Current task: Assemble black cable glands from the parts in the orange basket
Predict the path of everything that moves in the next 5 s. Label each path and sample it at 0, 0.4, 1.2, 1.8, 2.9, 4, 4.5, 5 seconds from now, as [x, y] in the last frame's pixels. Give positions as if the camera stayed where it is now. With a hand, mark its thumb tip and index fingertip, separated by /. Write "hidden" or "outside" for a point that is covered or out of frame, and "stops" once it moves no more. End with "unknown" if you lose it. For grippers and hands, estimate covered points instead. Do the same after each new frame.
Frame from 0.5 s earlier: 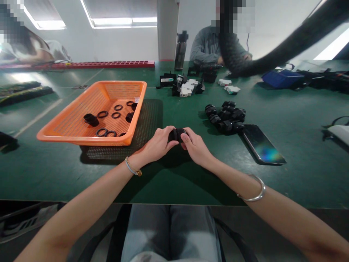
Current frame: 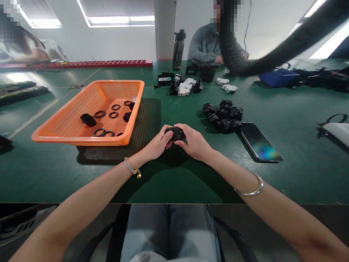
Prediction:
left hand: [173, 130]/[174, 134] [174, 132]/[173, 133] [179, 139]/[174, 133] [177, 135]/[175, 135] [174, 127]/[173, 134] [178, 139]/[175, 131] [177, 141]/[174, 132] [178, 129]/[175, 135]
right hand: [174, 143]/[171, 130] [175, 136]/[172, 130] [179, 126]/[177, 139] [176, 143]/[173, 131] [175, 139]/[173, 126] [177, 132]/[174, 134] [177, 128]/[179, 140] [178, 135]/[174, 128]

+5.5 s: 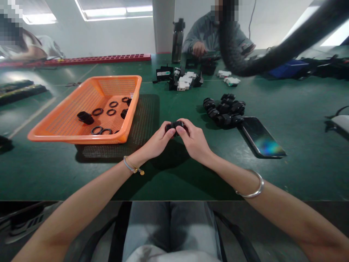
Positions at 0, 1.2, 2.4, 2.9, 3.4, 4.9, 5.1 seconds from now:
black cable gland: [176, 127] [221, 103] hidden hidden hidden hidden hidden
black threaded gland body: [124, 114] [124, 114] [124, 114] [124, 114] [130, 103] [166, 125] [168, 127]
black gland cap nut: [129, 103] [129, 103] [129, 103] [129, 103] hidden [178, 123] [178, 126]
left hand: [175, 128]/[174, 129] [172, 135]/[173, 128] [176, 136]/[177, 133] [126, 109]/[134, 106] [124, 109]/[128, 101] [167, 133]/[168, 119] [169, 135]/[169, 120]
right hand: [176, 125]/[174, 126] [214, 109]/[219, 101] [216, 102]/[221, 100] [193, 114]/[192, 110] [185, 126]/[182, 122] [176, 127]/[178, 118] [174, 134]/[174, 121]

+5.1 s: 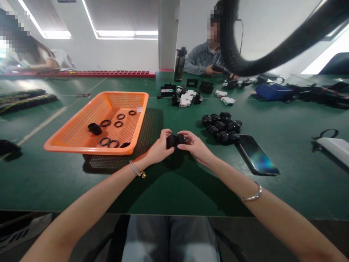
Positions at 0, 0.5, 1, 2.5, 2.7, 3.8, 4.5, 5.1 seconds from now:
left hand: [172, 148]/[172, 134] [173, 150]/[174, 135] [173, 144]/[175, 136] [172, 144]/[171, 142] stops
right hand: [177, 148]/[178, 135] [180, 148]/[176, 135] [180, 149]/[181, 136] [181, 149]/[177, 138] [180, 150]/[178, 138] [179, 150]/[181, 139] [180, 150]/[178, 141] [180, 147]/[179, 143]

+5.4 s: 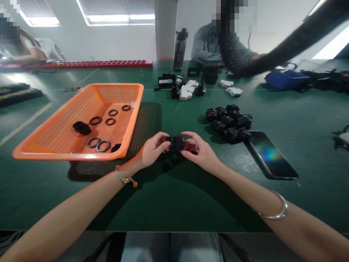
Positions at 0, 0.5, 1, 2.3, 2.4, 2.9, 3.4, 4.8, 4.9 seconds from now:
right hand: [182, 152]/[180, 137] [181, 151]/[179, 141] [181, 147]/[180, 145] [184, 151]/[181, 141] [183, 151]/[181, 140] [182, 149]/[178, 137] [181, 147]/[182, 138] [181, 149]/[180, 141] [180, 149]/[181, 142]

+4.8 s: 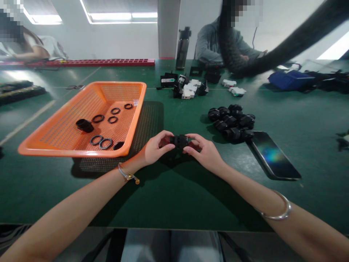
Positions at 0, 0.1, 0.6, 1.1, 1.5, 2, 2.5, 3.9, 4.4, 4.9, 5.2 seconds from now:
black threaded gland body: [176, 141] [176, 141] [175, 144] [175, 145] [175, 149] stops
black gland cap nut: [183, 142] [183, 142] [183, 146] stops
left hand: [175, 146]/[174, 139] [175, 146]/[174, 139] [175, 144]/[173, 143] [176, 149]/[175, 144] [179, 156]/[176, 148] [177, 151]/[177, 143] [179, 156]/[178, 146] [178, 155]/[178, 148] [179, 155]/[179, 146] [179, 151]/[179, 146] [179, 156]/[178, 145]
right hand: [183, 148]/[182, 140] [182, 148]/[182, 141] [180, 155]/[178, 141] [182, 151]/[179, 141] [185, 146]/[179, 148] [181, 153]/[177, 141] [179, 157]/[177, 146] [180, 157]/[177, 146] [181, 147]/[179, 148] [178, 156]/[176, 144] [180, 151]/[178, 148]

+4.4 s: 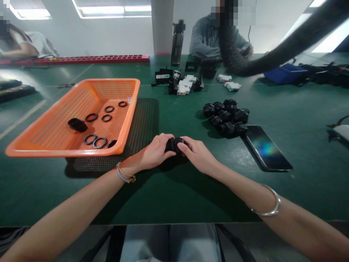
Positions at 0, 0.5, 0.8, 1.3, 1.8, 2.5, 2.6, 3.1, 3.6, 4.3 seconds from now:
left hand: [175, 152]/[175, 142] [175, 148]/[174, 143] [174, 152]/[174, 142] [175, 145]/[174, 144] [176, 150]/[175, 141] [174, 142]/[173, 135] [174, 143]/[173, 136] [178, 148]/[174, 138] [177, 151]/[174, 139] [180, 154]/[176, 142]
right hand: [176, 143]/[175, 145] [173, 152]/[172, 141] [175, 147]/[174, 145] [173, 147]/[173, 139] [176, 144]/[176, 144] [177, 146]/[172, 134] [177, 147]/[171, 134] [175, 151]/[171, 138] [176, 143]/[174, 143] [179, 135]/[180, 150]

